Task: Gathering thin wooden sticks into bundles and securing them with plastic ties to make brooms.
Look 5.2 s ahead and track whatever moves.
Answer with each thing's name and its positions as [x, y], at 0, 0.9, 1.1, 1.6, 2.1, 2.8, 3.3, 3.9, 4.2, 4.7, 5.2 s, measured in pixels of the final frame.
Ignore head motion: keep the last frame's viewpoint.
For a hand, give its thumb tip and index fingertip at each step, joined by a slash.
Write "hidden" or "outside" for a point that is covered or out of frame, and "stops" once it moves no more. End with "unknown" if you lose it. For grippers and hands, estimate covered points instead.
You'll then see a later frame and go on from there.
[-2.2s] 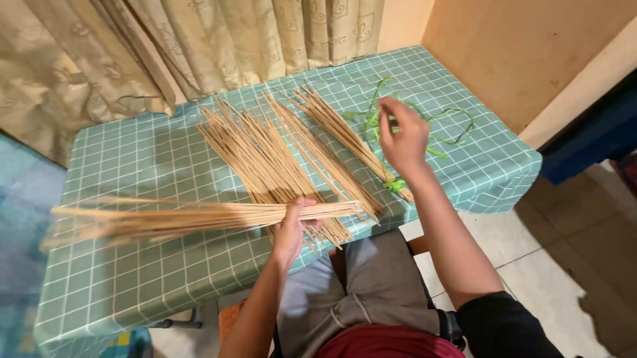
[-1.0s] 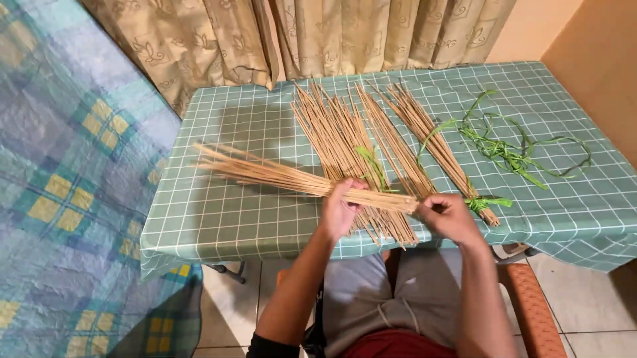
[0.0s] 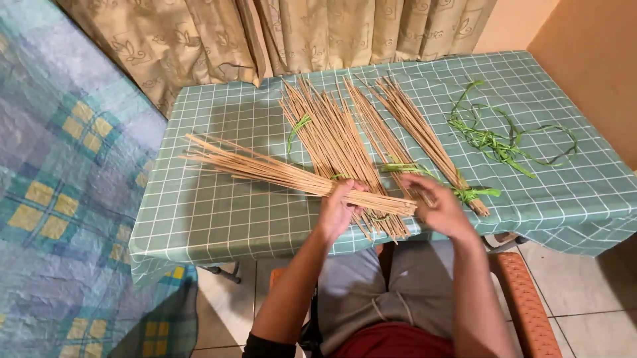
large bundle of wooden sticks: [301, 180] [274, 184] [286, 184] [294, 184] [296, 183] [281, 186] [290, 186] [303, 187] [303, 189] [301, 182] [281, 170]
green plastic tie: [396, 169] [397, 155] [394, 153] [392, 158] [391, 164] [414, 166] [416, 161] [435, 161] [403, 163] [389, 172] [391, 192]
left hand: [350, 182]/[360, 189] [323, 171]/[332, 175] [339, 174]/[349, 179] [349, 178]/[360, 180] [355, 182]/[363, 188] [350, 177]/[362, 171] [362, 184]/[375, 191] [368, 186]/[377, 187] [368, 184]/[377, 188] [365, 186]/[373, 189] [375, 191]/[381, 197]
right hand: [420, 205]/[403, 178] [470, 197]/[470, 197] [454, 188]/[456, 171] [400, 215]/[395, 215] [393, 205]/[386, 179] [430, 172]/[428, 178] [408, 182]/[424, 188] [449, 172]/[434, 176] [402, 186]/[395, 190] [383, 197]/[376, 209] [403, 195]/[399, 199]

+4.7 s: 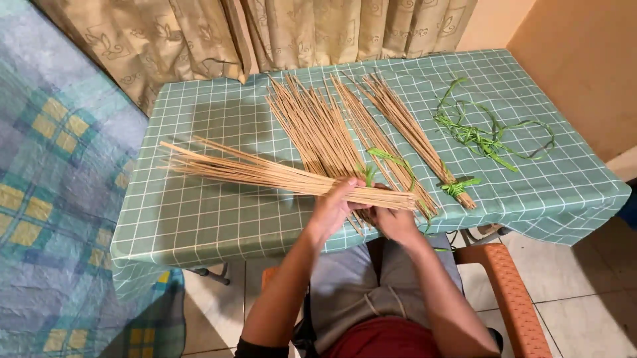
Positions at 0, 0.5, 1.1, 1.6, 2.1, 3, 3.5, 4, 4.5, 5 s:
large bundle of wooden sticks: [291, 179] [270, 167] [287, 178] [256, 193] [242, 211] [260, 190] [252, 198] [287, 176] [294, 173] [288, 176]
green plastic tie: [378, 167] [381, 187] [386, 199] [383, 192] [374, 183] [368, 189] [375, 190] [381, 217] [383, 219] [381, 231]
left hand: [355, 181]/[363, 184] [365, 186]/[371, 192] [364, 190]/[375, 194] [358, 184]/[367, 188] [352, 181]/[364, 181] [341, 181]/[352, 186] [347, 181]/[359, 184] [356, 198]/[363, 204] [365, 195]/[373, 207] [365, 209]/[370, 210]
right hand: [373, 192]/[366, 205] [393, 190]/[390, 193] [412, 169]/[401, 172] [414, 203]/[399, 203] [399, 208]/[398, 212] [384, 252]/[383, 254] [381, 250]/[371, 248] [397, 228]/[376, 225] [398, 225]/[386, 219] [411, 182]/[402, 181]

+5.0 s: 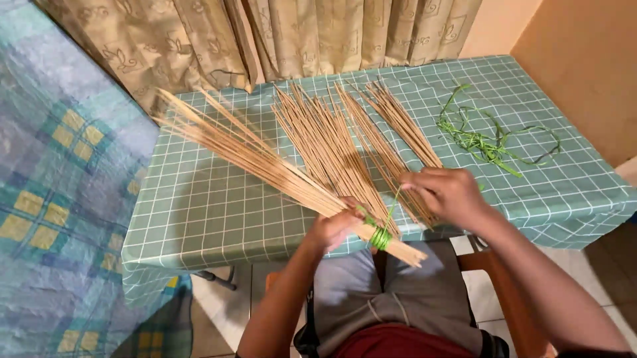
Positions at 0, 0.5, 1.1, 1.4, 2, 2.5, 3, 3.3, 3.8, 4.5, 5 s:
large bundle of wooden sticks: [289, 181] [272, 181] [230, 203] [240, 193] [260, 204] [269, 194] [274, 177] [276, 181] [269, 193] [283, 180] [289, 184]
green plastic tie: [380, 236] [377, 226] [363, 192] [363, 200] [369, 198] [370, 195] [376, 211] [374, 209] [381, 209] [385, 230] [382, 227]
left hand: [364, 214]/[370, 215] [359, 209]/[367, 214] [344, 185]/[352, 191] [346, 192]/[353, 196] [357, 196]/[356, 188] [360, 194]/[356, 188] [371, 202]/[367, 199] [370, 203]/[370, 198] [373, 208]/[371, 201] [386, 222]/[375, 209] [384, 222]/[376, 199]
right hand: [411, 187]/[401, 186] [396, 189]/[392, 196] [388, 194]/[376, 195] [371, 189]/[368, 189] [378, 187]/[399, 168] [376, 189]/[396, 181] [371, 195]/[379, 190] [383, 194]/[391, 185] [388, 189]/[406, 179] [379, 206]/[382, 191] [370, 210]/[381, 203]

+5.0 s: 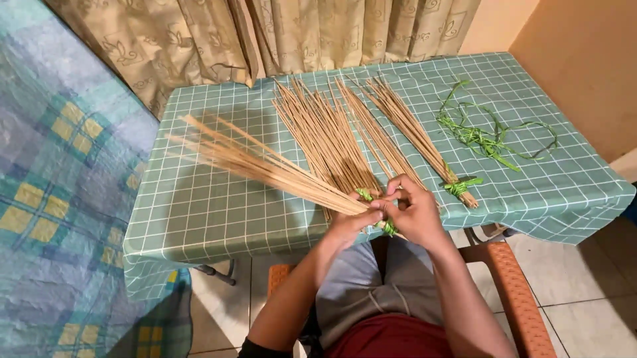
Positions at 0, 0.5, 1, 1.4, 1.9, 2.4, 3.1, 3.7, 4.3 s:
large bundle of wooden sticks: [291, 179] [278, 185] [267, 189] [255, 190] [259, 187] [235, 202] [253, 197] [263, 181] [271, 192]
green plastic tie: [383, 221] [378, 208] [367, 208] [367, 209] [373, 218] [374, 209] [368, 210] [384, 222] [379, 205]
left hand: [386, 216]/[377, 194] [372, 199]/[365, 182] [370, 198]/[364, 192] [369, 200]/[370, 196] [374, 209]/[372, 199] [365, 204]/[368, 192] [371, 200]/[371, 198] [378, 221]/[379, 211] [374, 201]/[375, 204]
right hand: [372, 204]/[383, 197] [408, 184]/[397, 172] [373, 203]/[371, 192] [374, 203]/[374, 191] [376, 209]/[372, 201] [372, 205]/[365, 199] [378, 208]/[375, 203] [382, 205]/[380, 199] [401, 202]/[400, 204]

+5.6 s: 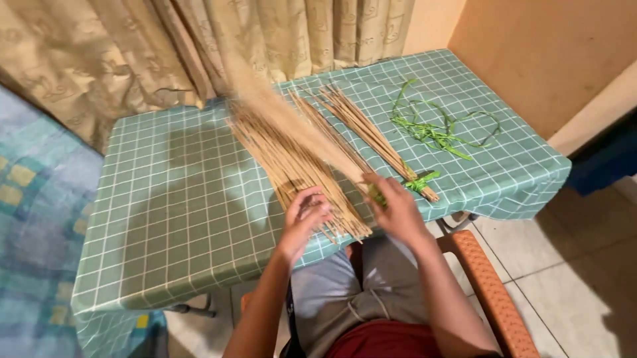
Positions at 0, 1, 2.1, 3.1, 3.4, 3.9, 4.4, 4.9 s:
large bundle of wooden sticks: [304, 134] [363, 129] [365, 138] stops
green plastic tie: [377, 195] [400, 166] [407, 174] stops
small bunch of wooden sticks: [333, 137] [333, 137] [320, 150] [234, 218] [240, 214] [240, 209] [214, 219] [212, 231]
left hand: [328, 206]/[320, 190] [310, 197]/[310, 192] [308, 190]/[315, 189] [289, 192]/[311, 202] [291, 191]/[310, 203] [288, 191]/[310, 204] [295, 190]/[316, 186] [294, 193]/[310, 204]
right hand: [364, 202]/[361, 179] [388, 172]/[394, 157] [366, 186]/[365, 186] [343, 210]/[340, 190] [344, 218]/[339, 205] [355, 196]/[343, 188] [346, 218]/[327, 215] [359, 201]/[355, 190]

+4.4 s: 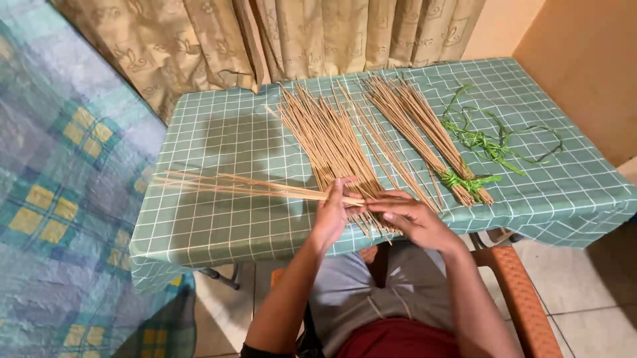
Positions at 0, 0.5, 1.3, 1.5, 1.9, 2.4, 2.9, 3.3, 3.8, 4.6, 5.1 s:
small bunch of wooden sticks: [269, 189] [271, 197] [276, 196] [283, 177] [303, 142] [316, 142] [366, 146] [347, 144] [347, 131] [329, 135] [328, 140]
left hand: [337, 180]/[357, 179] [335, 182]/[349, 195] [341, 183]/[355, 195] [339, 180]/[352, 199] [324, 178]/[346, 184] [336, 181]/[342, 181] [351, 165]/[377, 174] [349, 168]/[366, 169] [352, 168]/[368, 169] [354, 167]/[363, 176] [348, 172]/[357, 165]
right hand: [385, 213]/[366, 206] [399, 199]/[396, 187] [391, 200]/[389, 198] [399, 200]/[396, 196] [358, 227]/[365, 216] [362, 257]/[358, 232] [396, 203]/[399, 196] [423, 199]/[424, 199] [414, 211]/[422, 175] [360, 220]/[360, 199] [366, 223]/[367, 201]

